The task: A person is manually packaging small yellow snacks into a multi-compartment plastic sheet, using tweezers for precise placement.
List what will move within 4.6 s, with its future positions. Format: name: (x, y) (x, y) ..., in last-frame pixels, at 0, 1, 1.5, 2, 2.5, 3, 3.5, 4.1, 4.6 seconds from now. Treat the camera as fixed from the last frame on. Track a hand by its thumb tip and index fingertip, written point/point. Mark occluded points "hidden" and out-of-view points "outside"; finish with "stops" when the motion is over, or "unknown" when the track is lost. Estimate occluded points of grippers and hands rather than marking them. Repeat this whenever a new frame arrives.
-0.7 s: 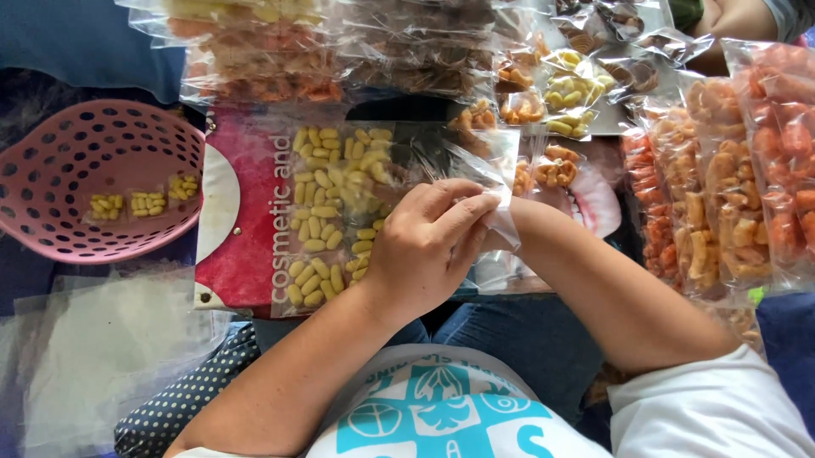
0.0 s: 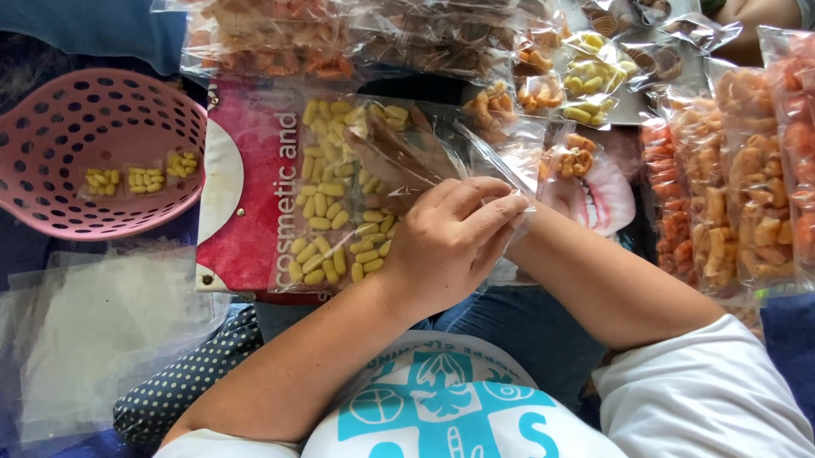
large clear plastic bag of yellow snack packets: (397, 197) (403, 199) (405, 199) (417, 197) (426, 200) stops
small packet of yellow snacks: (590, 70) (590, 70) (590, 70) (590, 70) (590, 70) (594, 50) (626, 40) (627, 42) (621, 49)
left hand: (523, 215)/(530, 195) (528, 223)/(532, 202) (371, 174)/(338, 109) (360, 190)/(332, 135) (358, 190)/(327, 136) (286, 151)/(273, 110) (284, 152)/(276, 114) stops
right hand: (456, 185)/(438, 151) (360, 214)/(340, 146) (365, 153)/(331, 127) (372, 206)/(352, 143) (585, 161)/(567, 139) (586, 53)/(601, 22) (649, 20)/(636, 19) (631, 28)/(628, 24) (626, 30)/(616, 34)

